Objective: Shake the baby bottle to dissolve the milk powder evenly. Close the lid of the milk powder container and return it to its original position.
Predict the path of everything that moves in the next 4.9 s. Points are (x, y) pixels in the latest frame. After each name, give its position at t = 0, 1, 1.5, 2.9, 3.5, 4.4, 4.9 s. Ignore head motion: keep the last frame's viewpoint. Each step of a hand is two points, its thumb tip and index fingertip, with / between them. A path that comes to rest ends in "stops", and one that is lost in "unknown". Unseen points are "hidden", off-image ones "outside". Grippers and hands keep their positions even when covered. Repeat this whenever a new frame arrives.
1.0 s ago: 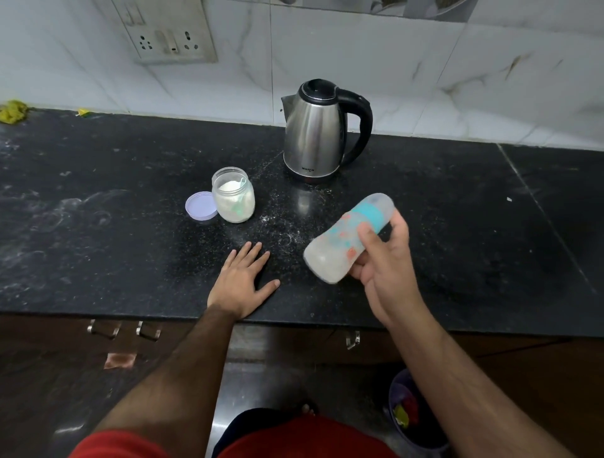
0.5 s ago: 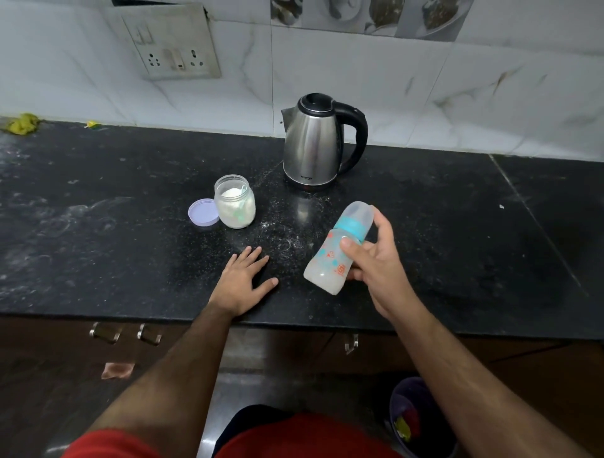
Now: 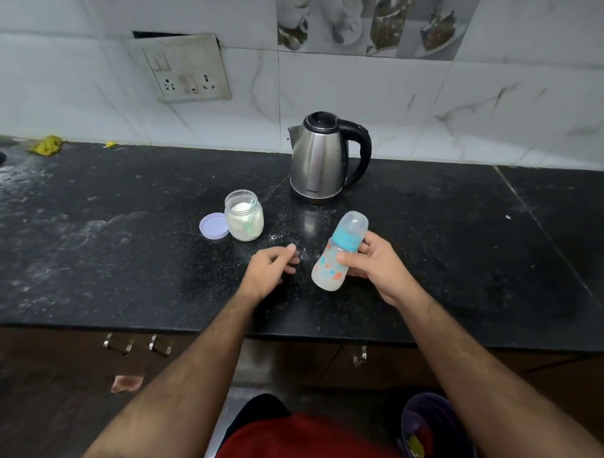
baby bottle with teal collar: (339, 252) (333, 196) stops
clear milk powder jar: (243, 216) (243, 216) (243, 216) (243, 216) (249, 210) (277, 198) (275, 204)
round lavender lid: (214, 226) (214, 226) (214, 226) (214, 226) (214, 226) (220, 224) (228, 208)
left hand: (293, 246)/(300, 256) (317, 183)/(328, 194) (322, 180)/(330, 193) (235, 228)/(221, 204) (248, 222)/(242, 194) (234, 228)/(219, 200) (229, 192)/(226, 191)
right hand: (337, 258)/(338, 237) (332, 209)/(337, 186) (335, 206)/(340, 185) (273, 232)/(269, 211) (262, 228)/(259, 203) (263, 217)/(287, 188) (264, 225)/(285, 191)

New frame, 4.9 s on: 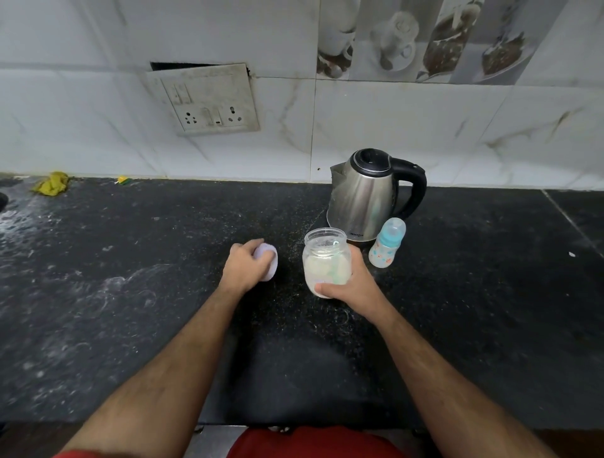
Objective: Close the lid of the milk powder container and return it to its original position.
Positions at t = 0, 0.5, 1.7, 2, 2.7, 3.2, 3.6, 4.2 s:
clear milk powder jar: (327, 263) (321, 264) (329, 249) (328, 246) (336, 244) (331, 255) (328, 250) (335, 266)
round lavender lid: (266, 262) (315, 222) (332, 209) (327, 209) (337, 209) (337, 215) (334, 214) (337, 236)
left hand: (270, 248)/(263, 242) (302, 217)/(309, 211) (342, 207)/(350, 199) (347, 204)/(349, 203) (329, 194)/(332, 195) (353, 217)/(346, 204) (351, 220)/(341, 194) (319, 250)/(325, 243)
right hand: (317, 290)/(337, 246) (309, 289)/(327, 245) (313, 270)/(332, 231) (305, 268)/(336, 224) (317, 268)/(341, 228) (312, 279)/(339, 232) (309, 276)/(338, 227) (329, 292)/(341, 251)

